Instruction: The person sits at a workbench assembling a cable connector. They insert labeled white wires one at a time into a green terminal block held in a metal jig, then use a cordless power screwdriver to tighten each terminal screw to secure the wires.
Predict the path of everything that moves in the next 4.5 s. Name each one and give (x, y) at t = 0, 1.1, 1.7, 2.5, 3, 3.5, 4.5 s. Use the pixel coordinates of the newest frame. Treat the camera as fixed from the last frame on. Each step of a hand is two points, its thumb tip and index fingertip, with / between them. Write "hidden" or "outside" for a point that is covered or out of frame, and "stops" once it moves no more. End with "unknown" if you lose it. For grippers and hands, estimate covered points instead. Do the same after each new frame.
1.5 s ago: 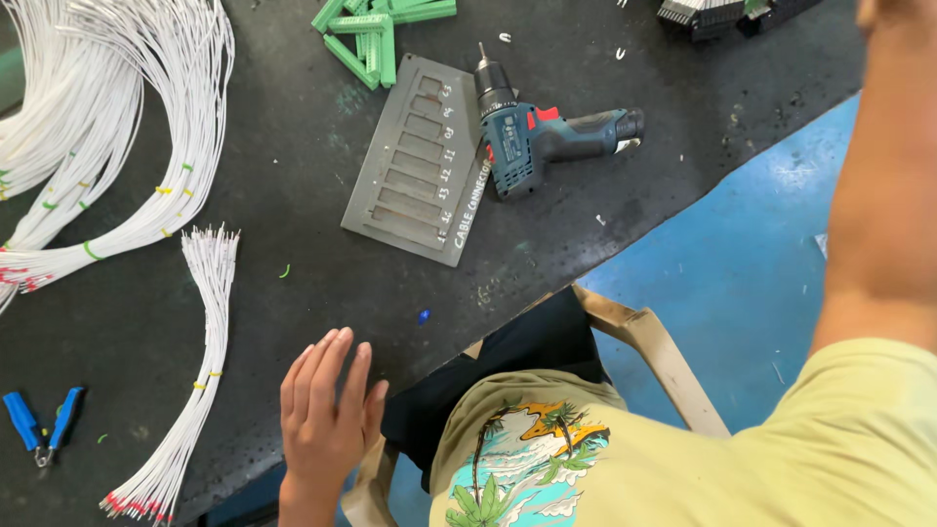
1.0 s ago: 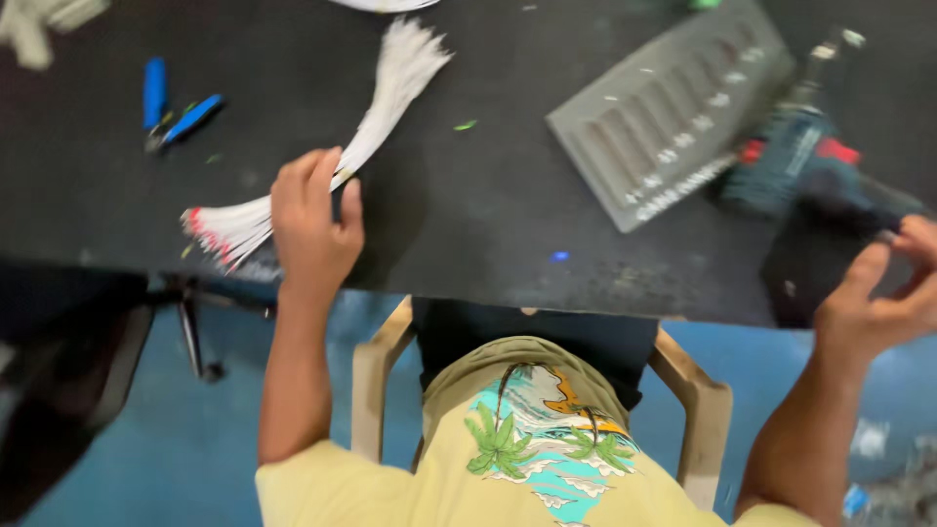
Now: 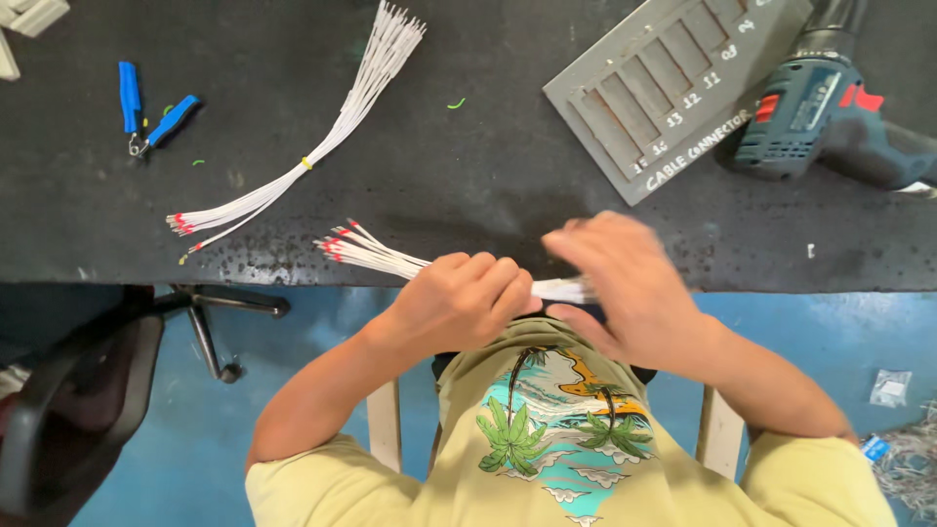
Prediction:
white wire bundle with red tips and yellow tie: (476, 284) (593, 270) (578, 307) (406, 173) (401, 182) stops
left hand: (527, 294)/(501, 285) (512, 278)/(518, 233) (516, 299)/(498, 294) (369, 177)/(355, 128) unknown
right hand: (563, 309)/(580, 266) (651, 271)/(643, 261) (646, 318)/(645, 307) (627, 191)/(648, 128) (733, 145)/(774, 98) (724, 156)/(764, 117) (614, 147)/(628, 134)

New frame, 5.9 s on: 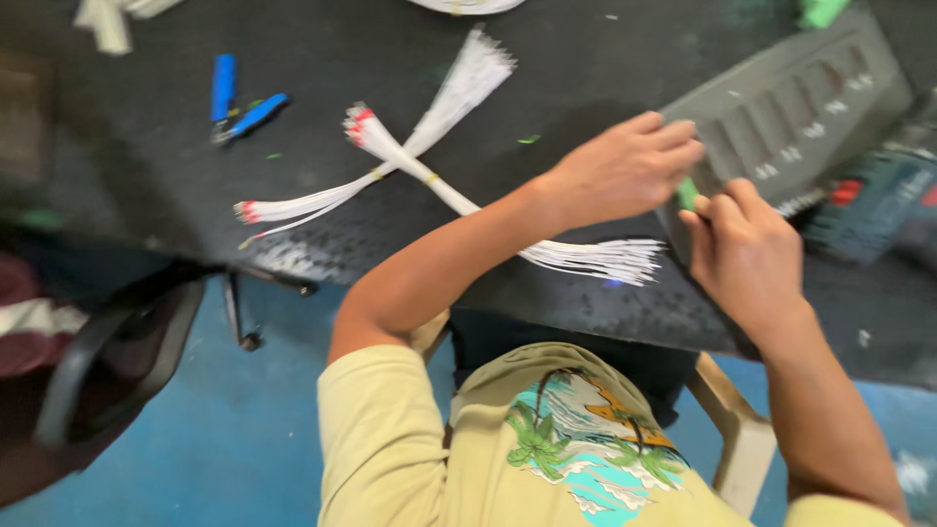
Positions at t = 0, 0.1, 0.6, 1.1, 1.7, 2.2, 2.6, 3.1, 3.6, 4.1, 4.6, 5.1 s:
Bosch cordless screwdriver: (876, 198) (876, 198) (876, 198) (876, 198) (876, 198) (876, 198) (876, 198) (876, 198) (876, 198) (898, 215) outside (905, 329)
left hand: (665, 181)/(653, 177) (659, 187)/(647, 184) (632, 241)/(629, 228) (617, 178)/(619, 176) (642, 194)/(634, 188) (654, 201)/(649, 199) (649, 203)/(644, 198) (642, 204)/(629, 204) (640, 211)/(624, 211) (639, 234)/(622, 231) stops
right hand: (688, 215)/(703, 211) (688, 217)/(704, 217) (691, 243)/(705, 214) (623, 295)/(638, 251) (690, 167)/(698, 171) (681, 187)/(692, 196) (681, 184)/(692, 194) (690, 184)/(693, 192) (699, 181)/(703, 185) (935, 286)/outside (887, 301)/outside (817, 345)/(826, 332)

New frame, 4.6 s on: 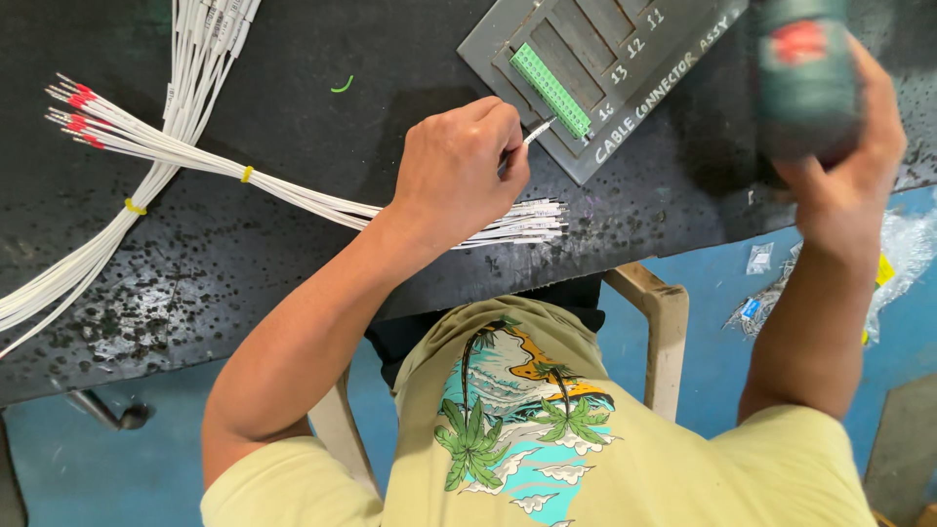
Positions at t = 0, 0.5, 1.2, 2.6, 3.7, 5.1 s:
Bosch cordless screwdriver: (802, 73) (781, 166) (749, 159) (714, 139) (735, 148) (749, 139)
left hand: (519, 149)/(500, 153) (520, 146)/(502, 149) (526, 142)/(508, 148) (525, 142)/(507, 148) (517, 205)/(507, 199) (522, 173)/(510, 175)
right hand: (762, 143)/(817, 66) (714, 209)/(720, 194) (710, 215)/(708, 202) (776, 198)/(738, 133) (701, 182)/(715, 145) (704, 171)/(712, 114)

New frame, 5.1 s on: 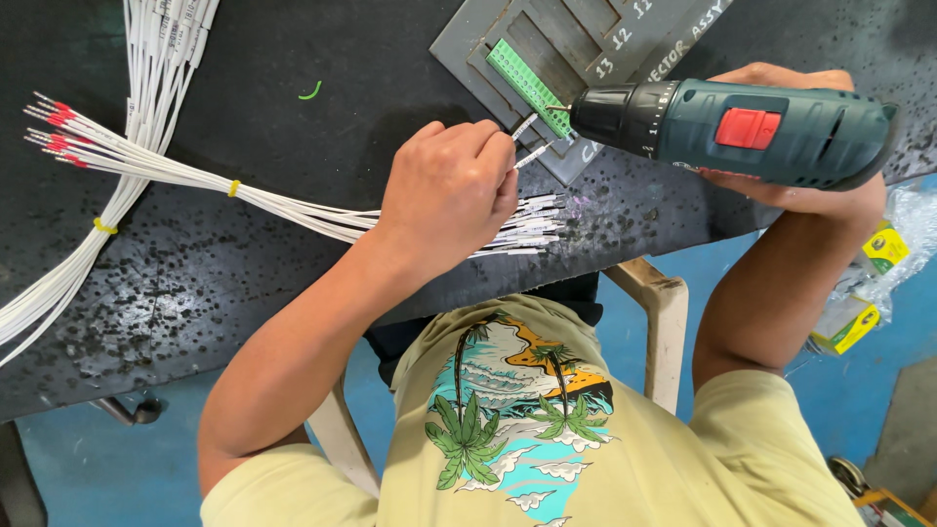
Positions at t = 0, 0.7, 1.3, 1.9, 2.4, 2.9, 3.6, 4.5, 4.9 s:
white wire bundle with red tips and yellow tie: (297, 211) (300, 209) (313, 208) (316, 206) (312, 210) stops
Bosch cordless screwdriver: (744, 129) (740, 127) (729, 142) (733, 154) (698, 140) (717, 156) (737, 148) stops
left hand: (506, 172)/(492, 175) (508, 162)/(497, 166) (519, 158)/(509, 163) (516, 156)/(506, 162) (513, 156)/(504, 162) (521, 190)/(515, 183) (553, 220)/(549, 203) (551, 200)/(549, 191) (529, 175)/(515, 173)
right hand: (696, 163)/(703, 104) (692, 164)/(701, 110) (695, 183)/(700, 127) (709, 205)/(707, 172) (750, 200)/(726, 89) (759, 204)/(725, 126) (708, 173)/(706, 121) stops

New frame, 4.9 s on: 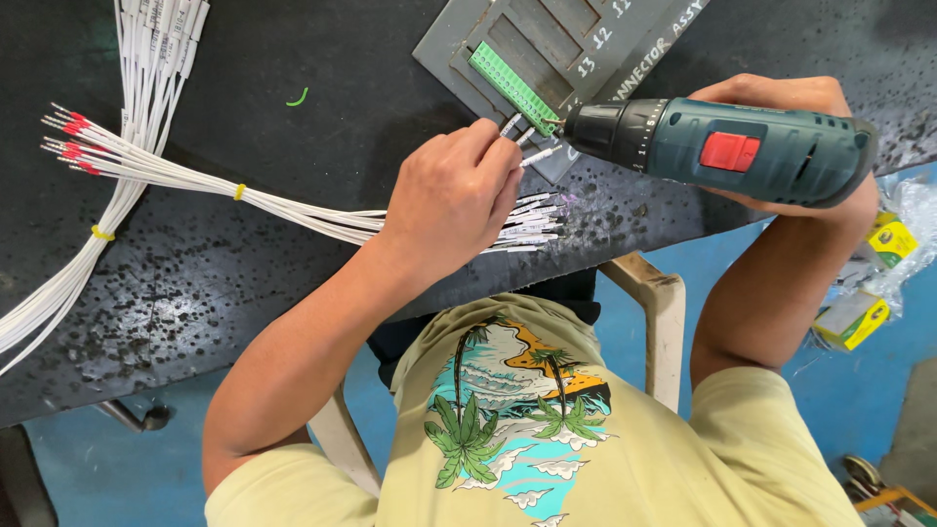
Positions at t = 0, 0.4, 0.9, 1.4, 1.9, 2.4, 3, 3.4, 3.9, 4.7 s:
Bosch cordless screwdriver: (726, 148) (733, 146) (730, 145) (726, 149) (738, 153) (722, 149) (686, 135) (737, 136) (740, 130) (745, 131)
left hand: (517, 172)/(503, 171) (505, 167)/(487, 177) (506, 165)/(488, 176) (513, 163)/(496, 177) (514, 162)/(497, 173) (502, 158)/(493, 159) (494, 154)/(490, 155) (514, 199)/(504, 195) (483, 150)/(471, 155) (442, 105)/(422, 106)
right hand: (700, 164)/(693, 113) (696, 168)/(696, 113) (694, 167)/(692, 116) (702, 169)/(696, 119) (694, 201)/(699, 167) (756, 198)/(727, 132) (746, 195)/(716, 123) (705, 181)/(706, 140) (735, 186)/(709, 134) (744, 185)/(715, 131)

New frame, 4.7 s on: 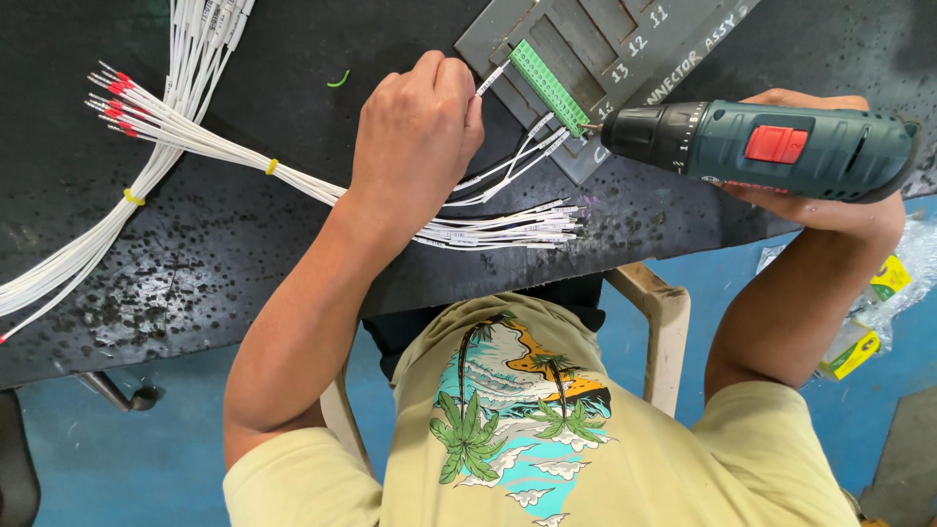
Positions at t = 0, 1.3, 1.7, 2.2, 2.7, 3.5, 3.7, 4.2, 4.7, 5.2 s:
Bosch cordless screwdriver: (770, 146) (716, 80) (698, 63) outside (634, 57) (698, 56) (686, 73) (679, 90) stops
left hand: (475, 100)/(456, 100) (491, 107)/(534, 67) (494, 109)/(533, 67) (493, 112)/(534, 68) (499, 109)/(528, 75) (526, 187)/(519, 176) (539, 222)/(525, 207) (530, 232)/(519, 214) (533, 210)/(530, 198) (550, 182)/(538, 177)
right hand: (765, 199)/(740, 144) (673, 140)/(685, 96) (664, 129)/(667, 81) (686, 90)/(679, 63) (723, 112)/(699, 12) (651, 123)/(659, 77) (650, 129)/(666, 81) (644, 136)/(666, 98) stops

